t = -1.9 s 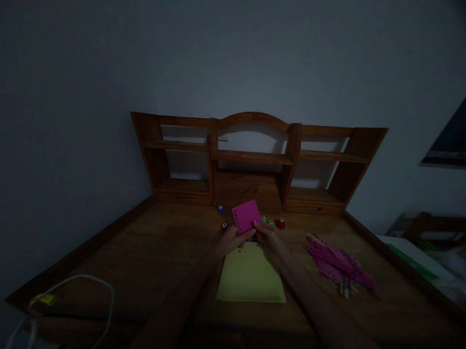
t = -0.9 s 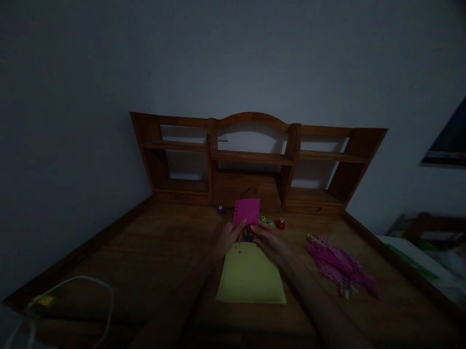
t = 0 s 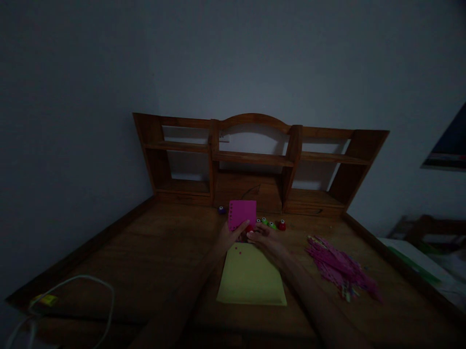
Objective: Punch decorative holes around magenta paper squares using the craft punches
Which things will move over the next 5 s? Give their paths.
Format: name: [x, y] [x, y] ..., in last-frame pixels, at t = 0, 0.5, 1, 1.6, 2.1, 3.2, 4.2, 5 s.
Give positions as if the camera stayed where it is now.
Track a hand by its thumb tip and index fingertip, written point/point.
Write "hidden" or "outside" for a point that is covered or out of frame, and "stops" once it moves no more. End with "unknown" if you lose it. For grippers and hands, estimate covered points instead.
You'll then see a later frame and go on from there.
magenta paper square: [242, 215] [239, 213] [234, 209] [244, 213] [247, 210] [246, 212] [245, 212] [237, 210]
red craft punch: [250, 230] [248, 233] [253, 235] [265, 230] [270, 227] [270, 227] [270, 227] [264, 231]
left hand: [247, 222]/[247, 221] [245, 219]/[244, 220] [242, 215]/[238, 227] [249, 223]/[246, 231] [251, 228]/[251, 226] [251, 228]/[251, 223] [254, 232]/[251, 226] [241, 217]/[244, 229]
right hand: [250, 235]/[251, 228] [247, 238]/[247, 229] [255, 232]/[252, 229] [251, 230]/[253, 231] [258, 224]/[258, 226] [258, 224]/[258, 225] [258, 224]/[258, 225] [266, 224]/[257, 223]

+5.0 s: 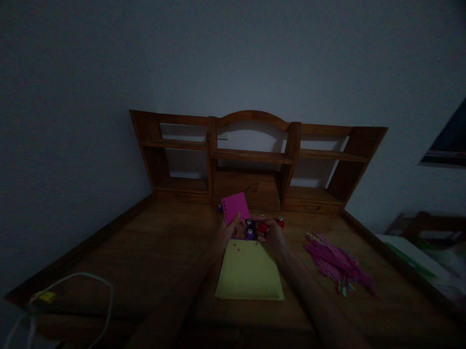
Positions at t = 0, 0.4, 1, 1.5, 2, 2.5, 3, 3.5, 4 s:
magenta paper square: [235, 207] [238, 209] [239, 210] [237, 207] [238, 209] [237, 209] [238, 209] [241, 211] [242, 214]
red craft punch: [263, 228] [255, 225] [250, 227] stops
right hand: [264, 221]/[255, 220] [254, 223]/[251, 223] [249, 232]/[252, 222] [248, 234]/[249, 223] [249, 234]/[250, 221] [249, 232]/[249, 220] [250, 231]/[249, 220] [253, 226]/[251, 222] [253, 226]/[252, 225]

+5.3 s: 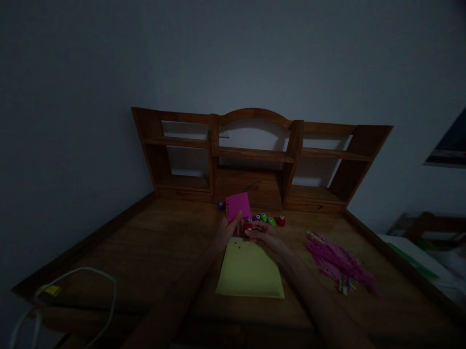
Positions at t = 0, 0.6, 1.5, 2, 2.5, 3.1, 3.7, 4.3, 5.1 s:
magenta paper square: [238, 207] [238, 205] [234, 203] [239, 206] [240, 207] [242, 208] [245, 210] stops
right hand: [248, 233]/[248, 227] [254, 225]/[252, 224] [251, 229]/[252, 218] [255, 224]/[253, 219] [253, 226]/[252, 221] [252, 228]/[250, 225] stops

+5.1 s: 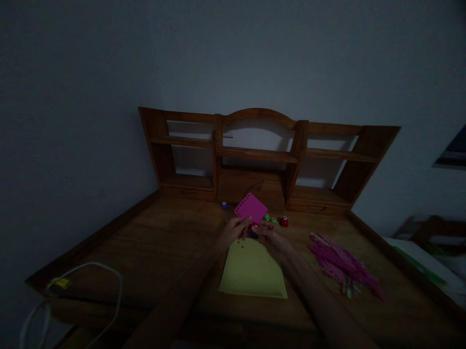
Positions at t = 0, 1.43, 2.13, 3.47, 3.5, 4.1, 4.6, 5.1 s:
red craft punch: [255, 228] [273, 228] hidden hidden hidden hidden hidden [267, 223]
left hand: [250, 218]/[247, 232] [245, 215]/[247, 228] [249, 216]/[250, 221] [245, 214]/[247, 218] [244, 213]/[246, 218] [250, 217]/[250, 218] [246, 213]/[245, 221] [240, 209]/[239, 217]
right hand: [253, 229]/[254, 225] [269, 212]/[272, 226] unknown

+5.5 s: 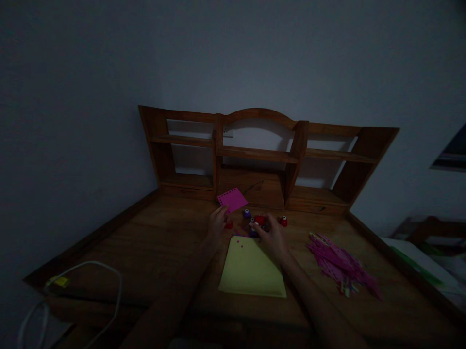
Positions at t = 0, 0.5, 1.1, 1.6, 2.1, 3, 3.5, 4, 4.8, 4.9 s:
magenta paper square: [232, 201] [228, 202] [231, 201] [237, 199] [239, 201] [241, 203] [245, 205] stops
red craft punch: [260, 221] [242, 231] stops
purple craft punch: [253, 232] hidden hidden [254, 229] [254, 222] [261, 219] [257, 222] stops
left hand: [229, 206]/[229, 210] [232, 207]/[230, 212] [232, 206]/[231, 210] [235, 209]/[234, 209] [241, 211]/[240, 216] [244, 213]/[239, 222] [245, 213]/[243, 217] [247, 213]/[244, 218] stops
right hand: [254, 225]/[258, 218] [243, 237]/[239, 225] [246, 238]/[239, 222] [257, 235]/[248, 225] [254, 227]/[253, 221] [259, 220]/[258, 216] [254, 228]/[256, 217] stops

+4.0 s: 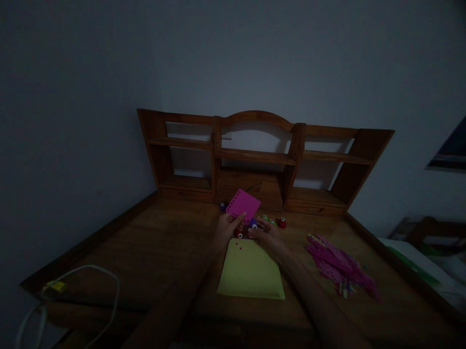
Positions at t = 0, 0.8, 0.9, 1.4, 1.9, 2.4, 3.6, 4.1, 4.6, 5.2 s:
left hand: [245, 215]/[243, 220] [246, 217]/[245, 217] [247, 217]/[245, 219] [247, 219]/[245, 221] [245, 217]/[244, 223] [245, 217]/[244, 223] [246, 218]/[246, 229] [247, 219]/[245, 232] stops

